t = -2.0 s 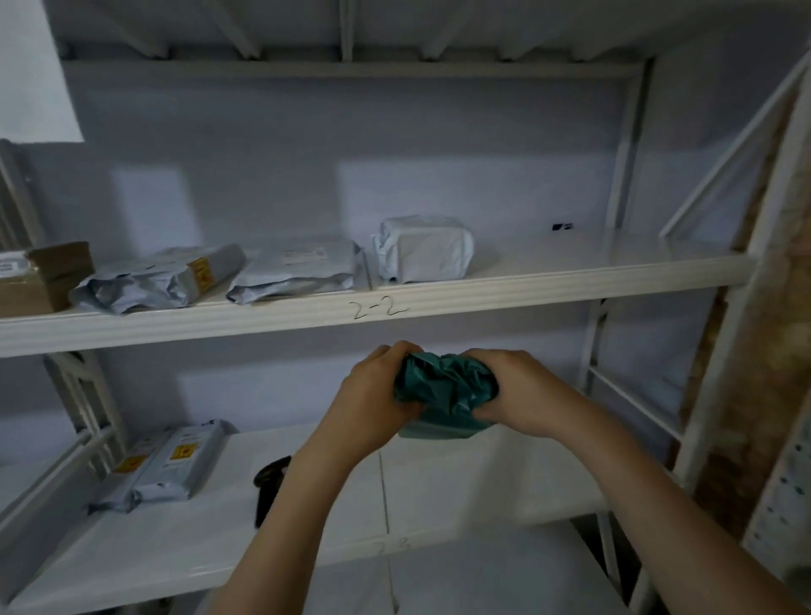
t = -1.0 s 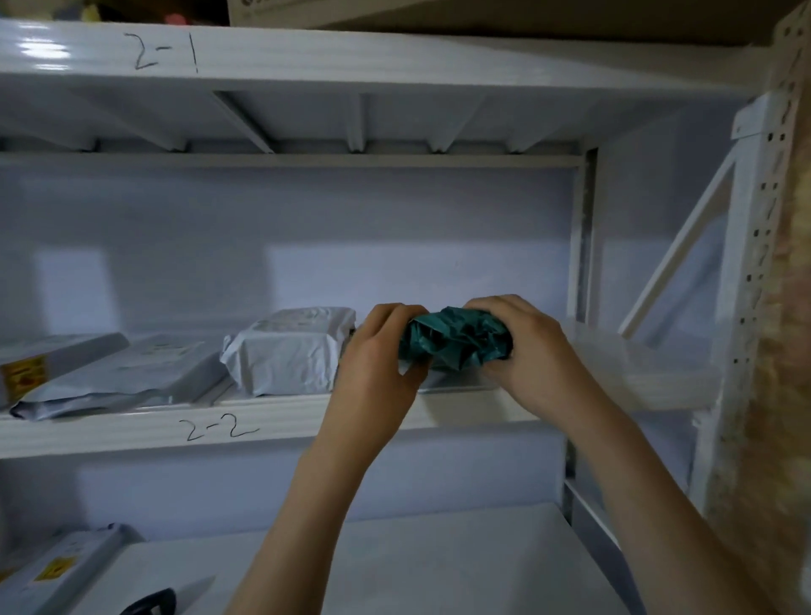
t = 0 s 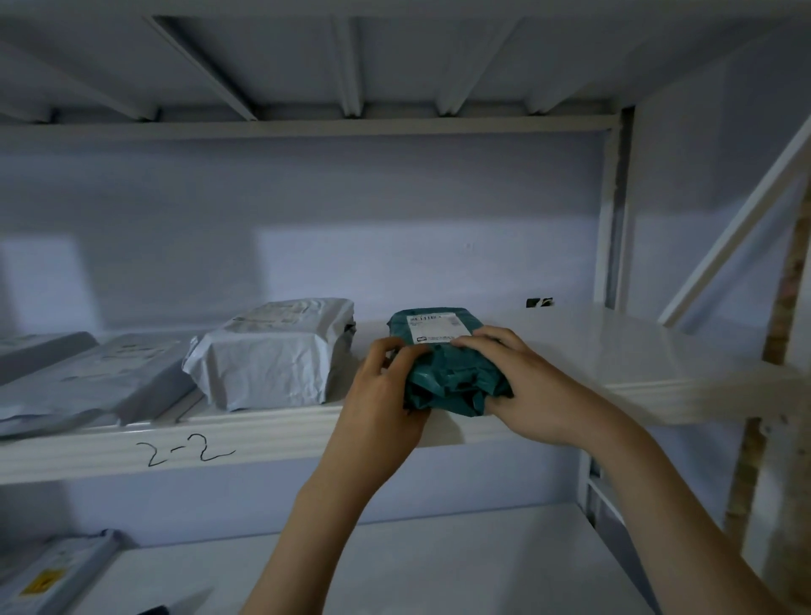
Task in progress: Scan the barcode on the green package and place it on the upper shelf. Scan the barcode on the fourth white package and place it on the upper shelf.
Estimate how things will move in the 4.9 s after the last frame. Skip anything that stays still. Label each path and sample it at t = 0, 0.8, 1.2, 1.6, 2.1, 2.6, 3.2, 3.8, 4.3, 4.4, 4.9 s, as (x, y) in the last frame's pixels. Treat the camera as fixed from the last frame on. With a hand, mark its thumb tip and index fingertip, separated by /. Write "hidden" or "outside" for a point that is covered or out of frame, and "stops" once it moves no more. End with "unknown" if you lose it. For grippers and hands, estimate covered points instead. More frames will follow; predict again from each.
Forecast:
black corded barcode scanner: (155, 610) (155, 610) (155, 610) (155, 610) (155, 610) (155, 610) outside (62, 606) (7, 570) (1, 568) outside
left hand: (426, 399)/(428, 348) (337, 504)/(346, 470) outside/(108, 614) outside outside outside outside outside outside outside outside
right hand: (481, 398)/(453, 340) (379, 491)/(367, 442) outside/(150, 605) outside outside outside outside (47, 592)/(41, 609) outside outside outside

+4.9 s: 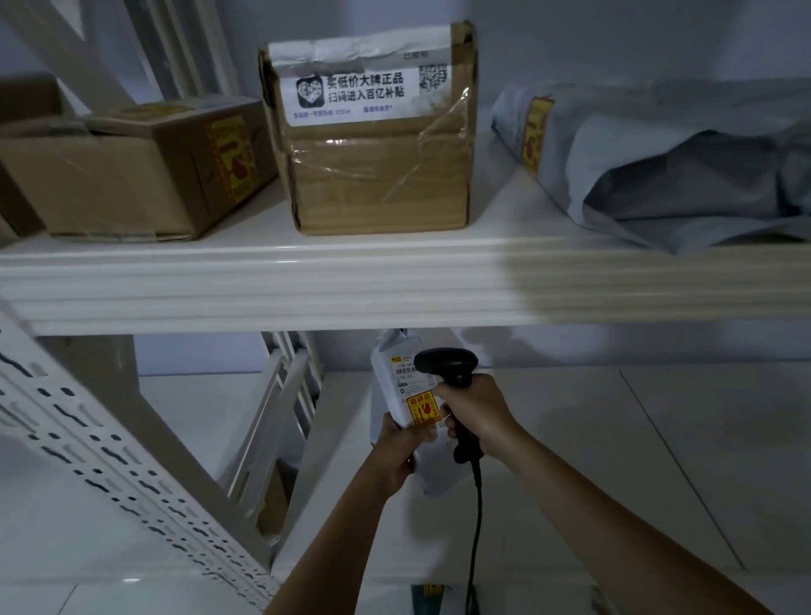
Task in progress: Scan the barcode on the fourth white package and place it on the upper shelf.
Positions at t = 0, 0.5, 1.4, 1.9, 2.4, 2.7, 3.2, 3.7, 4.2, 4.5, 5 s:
white package with yellow sticker: (417, 406) (418, 406) (417, 421) (453, 408) (598, 405) (740, 429) outside outside hidden hidden outside
black corded barcode scanner: (457, 396) (456, 399) (503, 449) (502, 463) stops
left hand: (433, 442)/(434, 418) (438, 445)/(441, 421) (426, 431)/(423, 424) (459, 420)/(454, 412) (591, 381)/(574, 375) (734, 449)/(748, 383) outside unknown
right hand: (440, 393)/(436, 402) (440, 401)/(439, 411) (478, 454)/(515, 436) (534, 423)/(527, 391) (628, 435)/(608, 382) (798, 466)/(768, 408) outside unknown

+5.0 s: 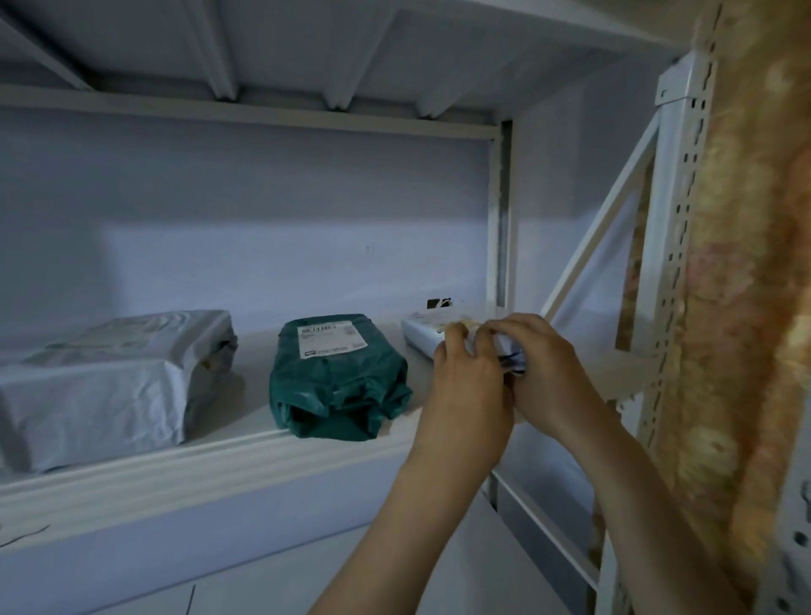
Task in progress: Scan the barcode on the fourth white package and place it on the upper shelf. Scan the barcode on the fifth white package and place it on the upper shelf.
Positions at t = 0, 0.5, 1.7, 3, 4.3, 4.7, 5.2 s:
left hand: (495, 370)/(489, 321) (487, 382)/(486, 335) outside outside outside outside outside
right hand: (500, 366)/(481, 328) (503, 382)/(477, 340) outside outside outside outside outside

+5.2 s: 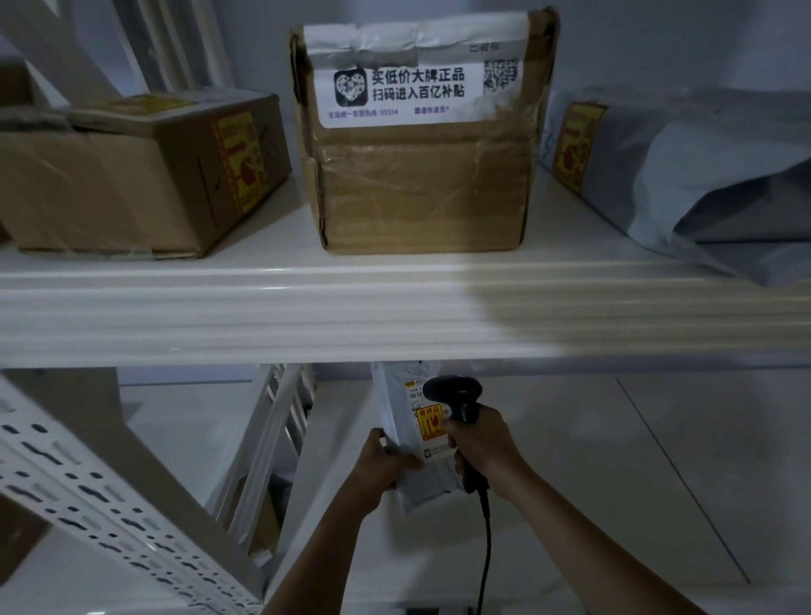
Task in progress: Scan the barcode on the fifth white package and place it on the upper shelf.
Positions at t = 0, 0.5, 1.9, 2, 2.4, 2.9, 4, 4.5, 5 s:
white package with yellow sticker: (419, 434) (423, 434) (408, 434) (408, 434) (425, 417) (534, 417) outside hidden hidden
black corded barcode scanner: (463, 421) (463, 420) (478, 453) (474, 454) (487, 469) (487, 469) (487, 469) (487, 469) hidden
left hand: (427, 463)/(400, 435) (427, 463)/(402, 433) (409, 444)/(383, 438) (404, 435)/(384, 437) (418, 412)/(420, 413) (523, 388)/(504, 395) unknown
right hand: (448, 426)/(451, 432) (453, 427)/(454, 431) (460, 462)/(479, 447) (457, 470)/(487, 444) (487, 450)/(495, 379) (573, 455)/(553, 396) outside unknown

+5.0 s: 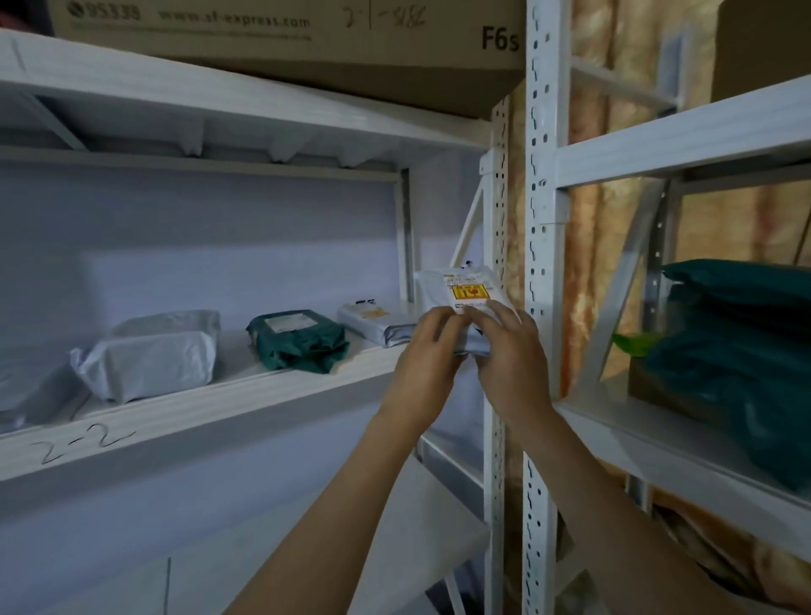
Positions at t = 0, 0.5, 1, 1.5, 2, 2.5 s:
white package with yellow sticker: (466, 302) (429, 273) (423, 294) (425, 303) stops
left hand: (459, 354)/(465, 317) (448, 296)/(455, 274) (454, 296)/(460, 283) (448, 313)/(448, 308) stops
right hand: (482, 353)/(470, 308) (464, 294)/(462, 275) (472, 298)/(472, 287) (468, 318)/(464, 304) (464, 302)/(470, 304) (463, 300)/(468, 306)

